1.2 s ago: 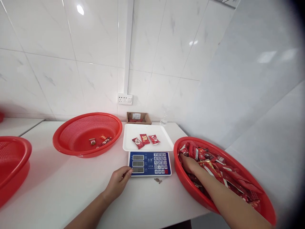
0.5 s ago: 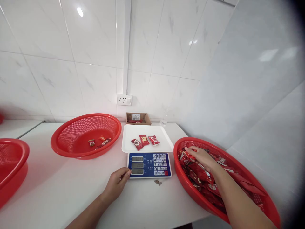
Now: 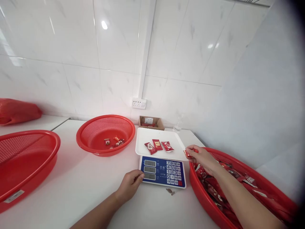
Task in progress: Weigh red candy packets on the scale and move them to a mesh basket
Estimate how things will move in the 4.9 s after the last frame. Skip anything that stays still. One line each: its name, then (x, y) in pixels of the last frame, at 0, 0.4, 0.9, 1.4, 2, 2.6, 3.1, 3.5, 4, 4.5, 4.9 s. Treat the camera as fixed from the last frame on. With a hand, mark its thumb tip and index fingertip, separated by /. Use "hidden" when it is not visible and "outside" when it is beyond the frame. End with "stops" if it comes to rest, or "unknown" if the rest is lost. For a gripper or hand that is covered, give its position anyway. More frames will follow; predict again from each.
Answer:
small red candy packet: (190, 156) (162, 152) stops
right hand: (185, 149)/(186, 151) (168, 143)/(165, 142) (192, 152)/(190, 151) unknown

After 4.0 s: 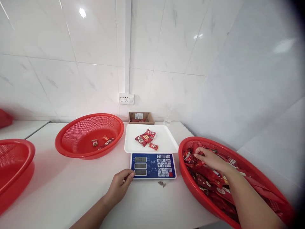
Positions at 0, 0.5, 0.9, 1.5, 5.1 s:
red mesh basket: (90, 135) (90, 135) (90, 135) (90, 135) outside
red candy packet with round logo: hidden hidden hidden (192, 147) (157, 147)
left hand: (134, 173)/(135, 178) (134, 173)/(135, 177) (134, 173)/(135, 178) (133, 173)/(135, 178) (47, 166)/(58, 157)
right hand: (194, 154)/(198, 157) (195, 157)/(191, 153) (190, 164)/(193, 166) (195, 144)/(194, 148) unknown

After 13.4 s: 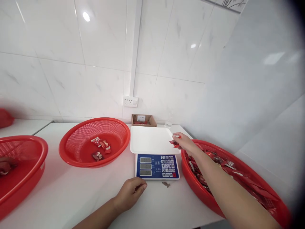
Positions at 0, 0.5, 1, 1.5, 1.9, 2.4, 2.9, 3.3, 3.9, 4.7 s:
dark red candy packet: (174, 142) (145, 136) stops
small orange candy packets: (178, 146) (159, 139) stops
red candy packet with gold print: hidden hidden hidden hidden hidden hidden hidden (194, 159) (148, 145) (148, 145)
brown and red candy packet: hidden hidden hidden hidden hidden hidden hidden (200, 152) (169, 135) hidden
right hand: (172, 136)/(172, 134) (175, 137)/(174, 135) (191, 174)/(185, 169) (185, 169)/(185, 166) (186, 167)/(183, 165) (186, 163)/(183, 162) (187, 160)/(186, 156) (192, 155)/(193, 150) (163, 138)/(164, 134) (150, 140)/(153, 135)

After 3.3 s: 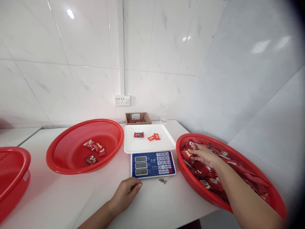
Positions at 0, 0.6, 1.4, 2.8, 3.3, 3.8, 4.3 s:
red candy packet with gold print: (188, 154) (141, 145) stops
brown and red candy packet: (194, 146) (163, 132) hidden (152, 141) (152, 141) (152, 141) hidden
long red candy packet: hidden hidden hidden (201, 163) (204, 161) (171, 135) (143, 137)
right hand: (187, 150)/(188, 145) (157, 135)/(158, 131) (144, 139)/(147, 134) (199, 162)/(196, 154) (205, 155)/(204, 147) (175, 132)/(174, 129) (146, 136)/(145, 132)

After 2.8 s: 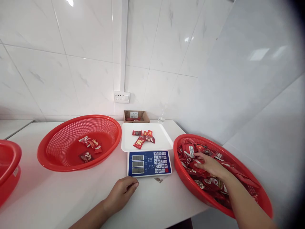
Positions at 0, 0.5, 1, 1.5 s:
long red candy packet: (196, 163) (200, 161) (170, 135) (141, 135)
right hand: (195, 162)/(192, 154) (201, 156)/(200, 147) (174, 132)/(172, 128) (144, 134)/(143, 130)

